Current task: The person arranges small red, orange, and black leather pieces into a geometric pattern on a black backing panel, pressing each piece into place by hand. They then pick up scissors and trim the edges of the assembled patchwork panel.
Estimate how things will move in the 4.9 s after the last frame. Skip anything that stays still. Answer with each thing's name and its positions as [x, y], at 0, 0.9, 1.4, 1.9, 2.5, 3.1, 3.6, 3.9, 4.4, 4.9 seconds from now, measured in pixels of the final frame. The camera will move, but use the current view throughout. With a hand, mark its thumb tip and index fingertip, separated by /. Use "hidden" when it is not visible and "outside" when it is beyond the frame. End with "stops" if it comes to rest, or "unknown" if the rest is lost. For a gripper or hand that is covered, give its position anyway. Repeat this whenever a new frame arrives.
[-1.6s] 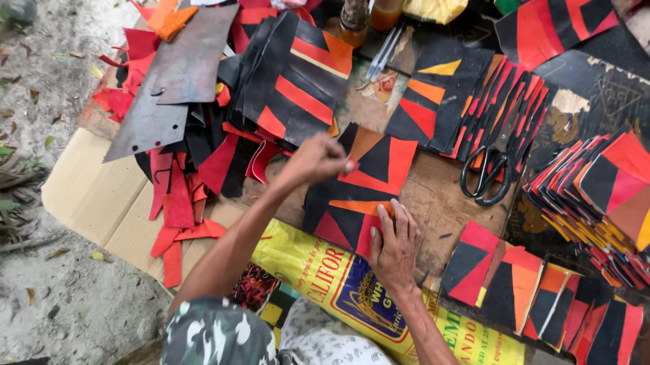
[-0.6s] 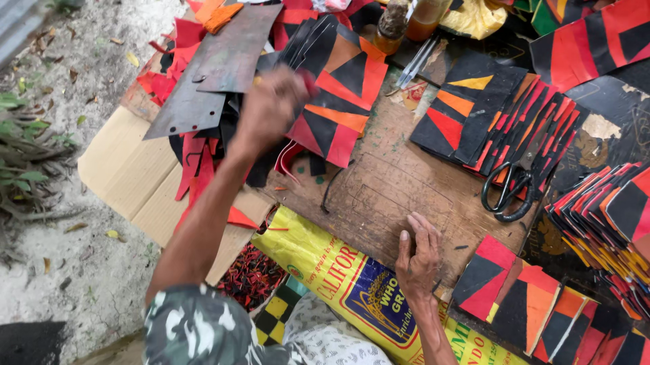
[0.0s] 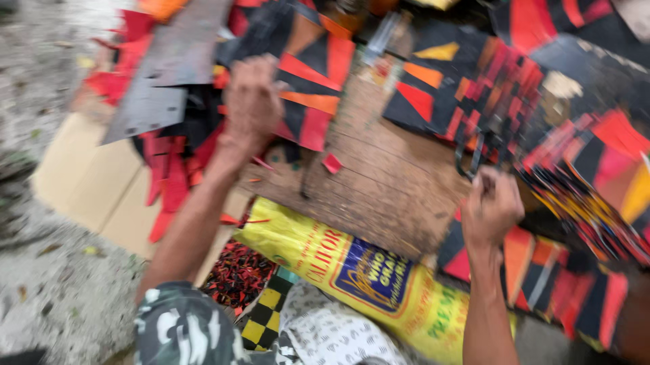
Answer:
red, orange, brown and black patchwork panel: [308, 86] [324, 77] [331, 139] [342, 146] [349, 156] [353, 166] [357, 184] [367, 180] [351, 186] [350, 186]
black-handled scissors: [485, 142] [493, 132] [498, 195] [413, 252] [395, 254] [392, 262] [399, 265] [427, 260] [431, 255] [402, 259]
left hand: [282, 86]/[272, 61] [284, 86]/[276, 73] [334, 176]/[327, 165] [371, 173]/[363, 158] [386, 188]/[379, 180] [389, 196]/[384, 188] [391, 216]/[388, 211] [388, 229]/[387, 216] [300, 151]/[294, 127] [308, 179]/[298, 143]
right hand: [477, 177]/[479, 175] [481, 165]/[511, 151] [455, 234]/[461, 202] [391, 263]/[390, 268] [377, 257]/[376, 259] [376, 260]/[375, 276] [382, 262]/[378, 276] [402, 258]/[399, 272] [404, 255]/[404, 272] [385, 264]/[390, 285]

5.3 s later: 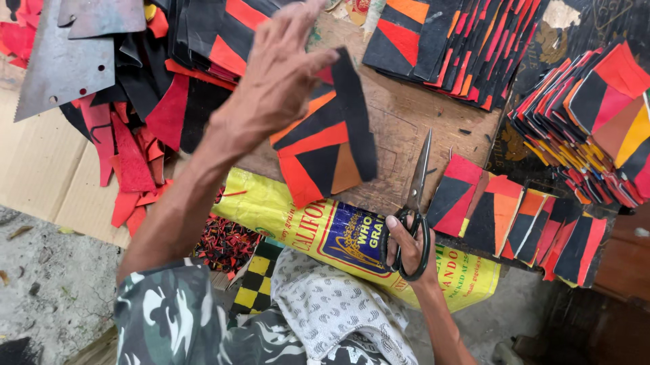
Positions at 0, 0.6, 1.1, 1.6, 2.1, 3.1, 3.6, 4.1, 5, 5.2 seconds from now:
red, orange, brown and black patchwork panel: [323, 132] [318, 127] [333, 120] [337, 122] [346, 132] [346, 136] [342, 145] [343, 145] [347, 154] [351, 155]
black-handled scissors: [414, 213] [384, 163] [408, 177] [399, 239] [389, 241] [390, 245] [383, 254] stops
left hand: [307, 74]/[325, 55] [363, 226]/[367, 203] [353, 180]/[347, 162] [368, 180]/[353, 159] [380, 193]/[361, 170] [380, 197]/[363, 174] [372, 206]/[364, 184] [371, 206]/[359, 181] [369, 223]/[360, 201] [369, 224]/[360, 202]
right hand: [392, 220]/[395, 237] [373, 174]/[380, 185] [383, 193]/[387, 199] [379, 251]/[376, 254] [372, 247]/[373, 255] [377, 253]/[376, 269] [368, 263]/[367, 273] stops

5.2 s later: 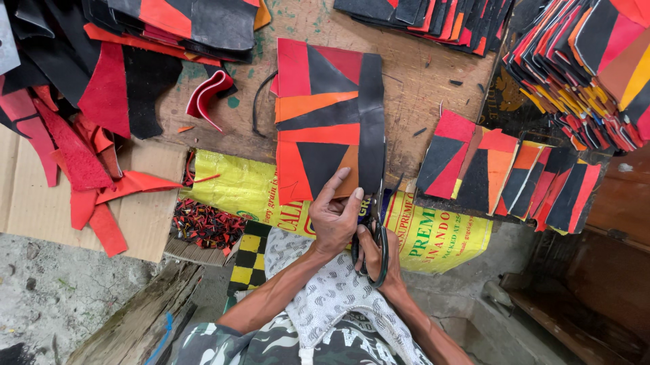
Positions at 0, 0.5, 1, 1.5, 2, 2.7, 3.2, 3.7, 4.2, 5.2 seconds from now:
red, orange, brown and black patchwork panel: [330, 119] [320, 109] [321, 106] [324, 105] [286, 103] [313, 131] [306, 103] [325, 122] [327, 125] [332, 153]
black-handled scissors: [377, 221] [395, 202] [393, 193] [390, 190] [395, 193] [394, 185] [387, 188] [392, 187] stops
left hand: [357, 192]/[346, 169] [359, 192]/[352, 158] [313, 129]/[280, 101] [309, 122]/[279, 84] [307, 136]/[293, 106] [324, 167]/[315, 144] [285, 130]/[293, 89] [300, 143]/[309, 106] [301, 147]/[312, 111] [306, 171]/[320, 139]
right hand: [361, 227]/[361, 244] [375, 210]/[378, 228] [367, 206]/[369, 214] [368, 202]/[372, 212] [375, 204]/[372, 210] [368, 198]/[366, 196] [366, 206]/[367, 205] [364, 196]/[365, 196] [373, 204]/[369, 204] [377, 205]/[378, 192]

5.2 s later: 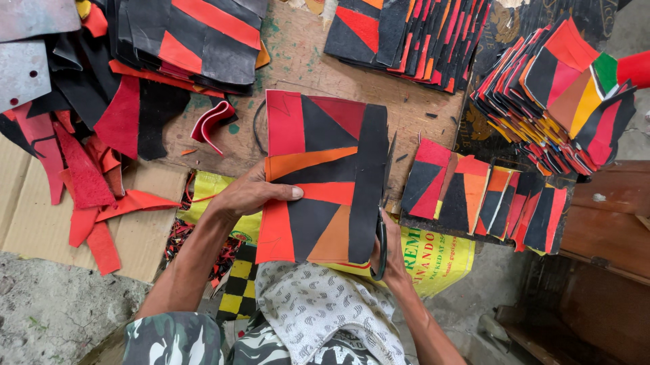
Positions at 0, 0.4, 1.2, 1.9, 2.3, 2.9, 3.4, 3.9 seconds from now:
red, orange, brown and black patchwork panel: [323, 178] [319, 179] outside [179, 10] stops
black-handled scissors: [382, 213] [377, 218] [376, 204] [435, 216] [436, 209] [390, 168] [393, 169] [395, 172]
curled red leather strip: [211, 124] [211, 124] [211, 124] [211, 124] [211, 124] [211, 124] [211, 124] [182, 110]
left hand: [298, 194]/[312, 166] [295, 194]/[309, 165] [302, 74]/[308, 58] [409, 148]/[422, 125] [394, 173]/[391, 160] [266, 119]/[265, 106] [247, 180]/[251, 177] [165, 115]/[172, 108]
right hand: [365, 227]/[366, 216] [366, 225]/[364, 230] [361, 208]/[364, 226] [412, 216]/[408, 233] [413, 213]/[408, 231] [373, 180]/[406, 174] [377, 183]/[406, 180] [379, 185]/[405, 184]

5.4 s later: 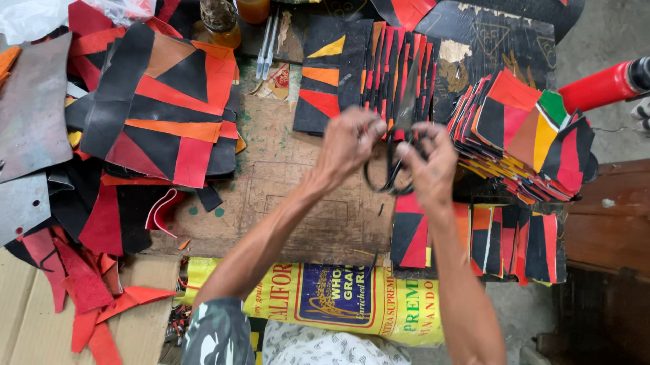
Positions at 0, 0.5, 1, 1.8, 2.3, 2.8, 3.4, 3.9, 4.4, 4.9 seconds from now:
black-handled scissors: [400, 137] [405, 118] [410, 112] stops
black panel with yellow, orange and red wedges: [323, 76] [323, 76] [323, 76] [323, 76] [323, 73] [326, 67] [325, 20] [298, 176] [296, 180] [303, 193]
wide black leather strip: [352, 71] [352, 71] [352, 71] [352, 71] [352, 63] [355, 63] [338, 117] [322, 168] [323, 170] [343, 181]
left hand: [378, 126]/[376, 112] [354, 132]/[364, 107] [347, 123]/[362, 107] [350, 126]/[360, 109] [352, 126]/[359, 112] [345, 85]/[346, 81] [320, 7]/outside [335, 226]/[331, 194] [247, 214]/[245, 214] [285, 254]/[295, 233]
right hand: [401, 148]/[416, 130] [408, 130]/[414, 112] [381, 133]/[365, 125] [357, 139]/[366, 124] [361, 135]/[372, 130] [370, 130]/[379, 133] [349, 117]/[349, 74] [371, 142]/[365, 136] [321, 214]/[327, 189] [365, 208]/[358, 185]

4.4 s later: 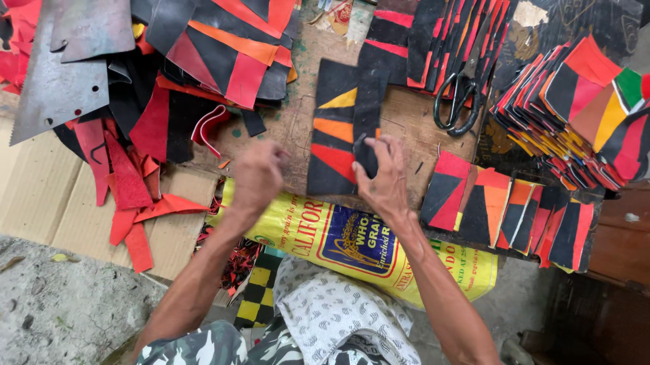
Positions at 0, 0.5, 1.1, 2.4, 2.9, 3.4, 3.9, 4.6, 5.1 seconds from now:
black panel with yellow, orange and red wedges: [337, 127] [338, 144] [306, 155] [306, 162] [321, 165] stops
wide black leather strip: [369, 120] [389, 132] [376, 168] [371, 175] stops
left hand: [282, 153]/[281, 152] [312, 200]/[326, 180] [295, 94]/[282, 66] [317, 227]/[311, 209] [326, 229]/[324, 209] [327, 230]/[324, 209] stops
right hand: [355, 166]/[367, 141] [406, 164]/[402, 140] [369, 202]/[383, 185] [353, 222]/[352, 205] [347, 230]/[352, 207] [346, 229]/[352, 207] [345, 229]/[351, 207] [343, 233]/[351, 208] [342, 234]/[351, 208]

